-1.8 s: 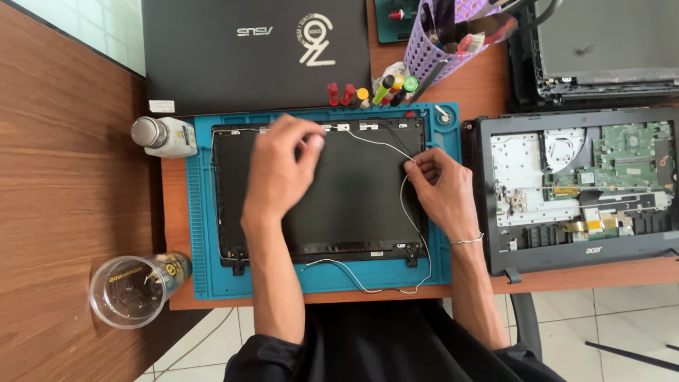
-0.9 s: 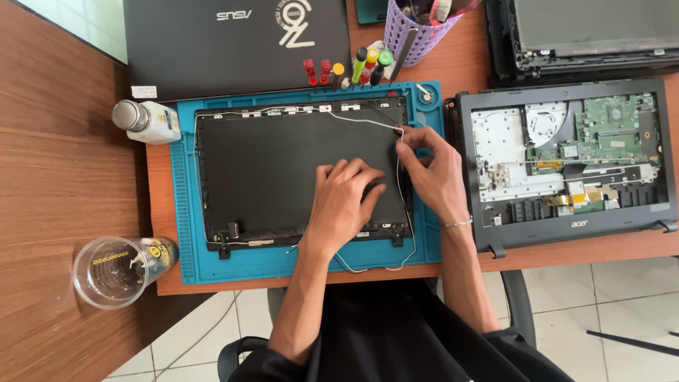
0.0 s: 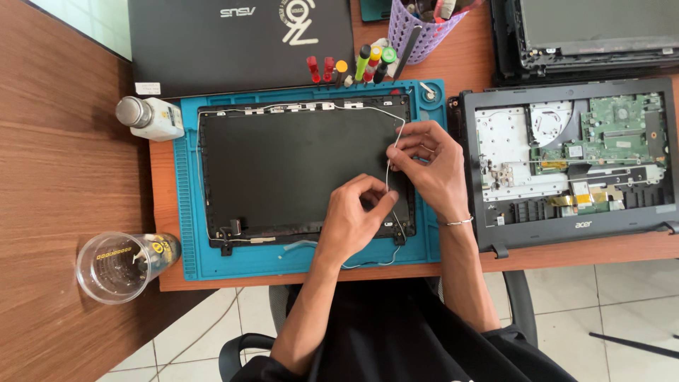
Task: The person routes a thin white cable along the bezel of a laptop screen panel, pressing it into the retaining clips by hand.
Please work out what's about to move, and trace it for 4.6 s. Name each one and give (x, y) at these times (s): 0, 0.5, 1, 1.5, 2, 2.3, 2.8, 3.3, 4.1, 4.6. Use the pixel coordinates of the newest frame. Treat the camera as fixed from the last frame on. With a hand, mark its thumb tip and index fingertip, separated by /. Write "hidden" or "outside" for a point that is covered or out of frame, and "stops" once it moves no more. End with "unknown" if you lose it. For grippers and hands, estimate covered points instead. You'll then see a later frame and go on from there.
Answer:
thin white cable: (394, 213) (358, 210) (344, 182) (351, 186) (336, 206) (362, 186) (339, 207) stops
thin grey-white cable: (201, 162) (201, 162) (201, 162) (201, 162) (201, 162) (201, 162) (203, 171) (202, 182) (220, 180) (318, 178)
left hand: (395, 194)/(389, 195) (356, 227)/(350, 228) (299, 190)/(302, 187) (324, 194)/(331, 182) (253, 217)/(264, 181) (203, 245)/(210, 217) (227, 256)/(218, 248) (231, 256)/(225, 252) (209, 225)/(206, 202) (310, 194)/(312, 182)
right hand: (390, 151)/(399, 133) (393, 143)/(403, 128) (401, 142)/(411, 131) (390, 154)/(401, 129) (317, 228)/(315, 198) (316, 220)/(310, 209) (284, 241)/(272, 215) (266, 251)/(256, 234) (294, 228)/(284, 208) (348, 178)/(345, 152)

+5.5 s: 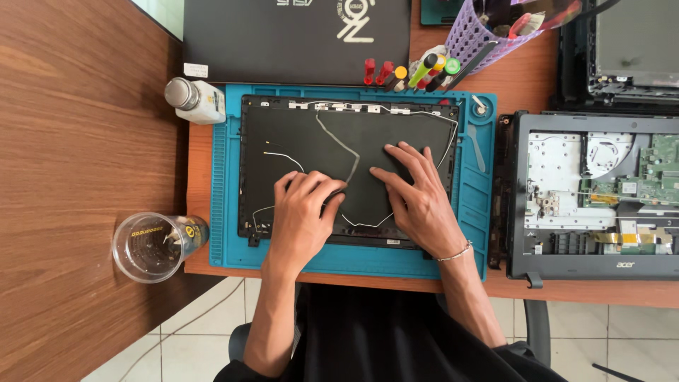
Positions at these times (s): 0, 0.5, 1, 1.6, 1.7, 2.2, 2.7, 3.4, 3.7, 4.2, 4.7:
thin white cable: (388, 216) (401, 209) (402, 206) (409, 210) stops
red toothbrush: (541, 19) (541, 19) (541, 19) (541, 19) (541, 19) (537, 37) (532, 30) (367, 168) (273, 159) (238, 173) (233, 175)
left hand: (341, 196)/(343, 186) (317, 170)/(310, 179) (352, 163)/(347, 172) (484, 96)/(492, 61) (510, 81)/(517, 31) (550, 40)/(556, 18) (549, 26)/outside (384, 161)/(380, 155) (270, 162)/(283, 183) (235, 174)/(248, 163) (227, 176)/(247, 168)
right hand: (390, 186)/(373, 170) (435, 160)/(440, 165) (447, 167)/(451, 155) (518, 158)/(527, 122) (520, 160)/(528, 124) (527, 162)/(535, 127) (532, 162)/(546, 124) (396, 200)/(396, 182) (427, 175)/(438, 154) (455, 174)/(482, 139) (448, 176)/(478, 140)

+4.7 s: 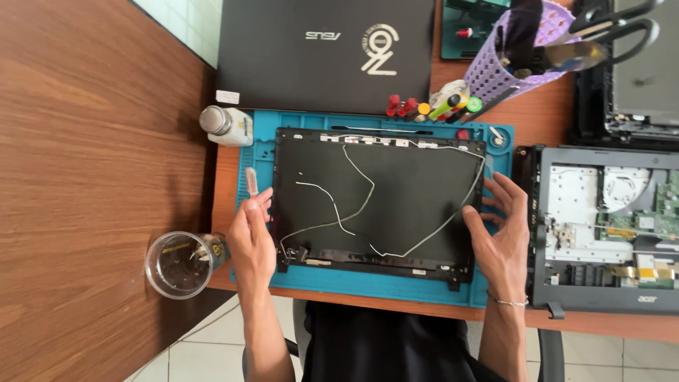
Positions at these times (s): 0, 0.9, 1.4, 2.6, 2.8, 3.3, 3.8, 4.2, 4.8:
red toothbrush: (254, 197) (288, 161) (299, 152) (307, 143) (305, 142) (309, 144) (315, 146) (314, 145) (308, 147)
left hand: (251, 201)/(268, 191) (283, 169)/(285, 147) (292, 150)/(288, 155) (304, 134)/(302, 138) (302, 131)/(301, 136) (306, 134)/(303, 137) (314, 139)/(308, 143) (309, 134)/(305, 137) (306, 137)/(301, 141)
right hand: (467, 210)/(498, 175) (375, 175)/(371, 137) (381, 161)/(344, 131) (390, 163)/(356, 143) stops

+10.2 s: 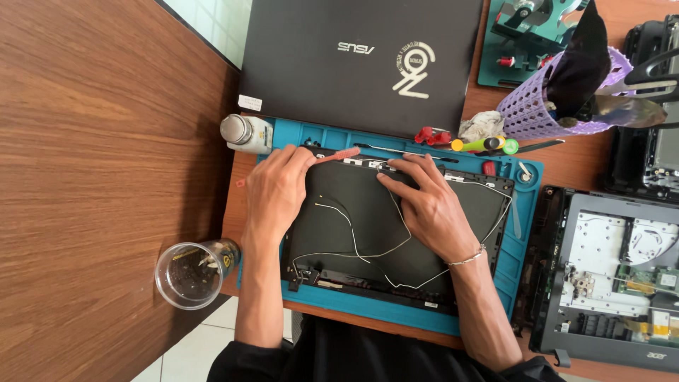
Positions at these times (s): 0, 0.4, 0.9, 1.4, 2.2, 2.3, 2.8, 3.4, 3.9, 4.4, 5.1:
thin grey-white cable: (380, 255) (380, 255) (380, 255) (380, 255) (380, 255) (380, 255) (380, 255) (303, 221) (310, 211) (313, 215) (378, 255)
red toothbrush: (312, 163) (313, 168) (313, 163) (320, 166) (334, 168) (330, 165) (330, 166) (325, 164) (319, 183) (305, 193) (318, 173)
left hand: (310, 160)/(307, 162) (310, 165)/(310, 165) (312, 157)/(310, 160) (319, 162)/(318, 164) (336, 163)/(334, 164) (332, 161)/(329, 164) (329, 162)/(327, 163) (324, 161)/(326, 161) (320, 177)/(315, 180) (308, 187)/(304, 190) (321, 168)/(318, 168)
right hand: (407, 198)/(379, 176) (405, 198)/(379, 176) (404, 197)/(378, 176) (403, 198)/(378, 177) (404, 200)/(379, 179) (405, 200)/(380, 180) (408, 201)/(382, 182) (407, 202)/(382, 183) (383, 192)/(371, 161) (381, 191)/(373, 173) (393, 187)/(377, 174)

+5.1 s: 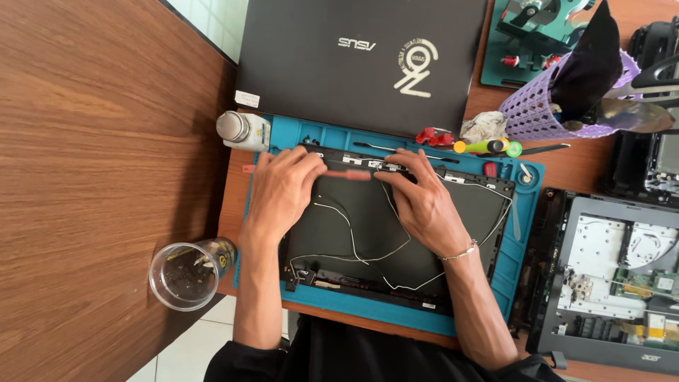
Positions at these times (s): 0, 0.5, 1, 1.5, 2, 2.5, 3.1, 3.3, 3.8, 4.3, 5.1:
red toothbrush: (319, 173) (320, 164) (319, 160) (311, 162) (310, 160) (302, 163) (316, 167) (311, 165) (322, 165) (297, 169) (291, 174)
left hand: (321, 167)/(318, 168) (320, 161)/(318, 162) (318, 155)/(315, 159) (314, 155)/(313, 157) (310, 154)/(307, 158) (301, 161)/(301, 160) (315, 164)/(314, 164) (309, 161)/(310, 163) (321, 161)/(322, 159) (296, 166)/(293, 168) (290, 171)/(290, 170)

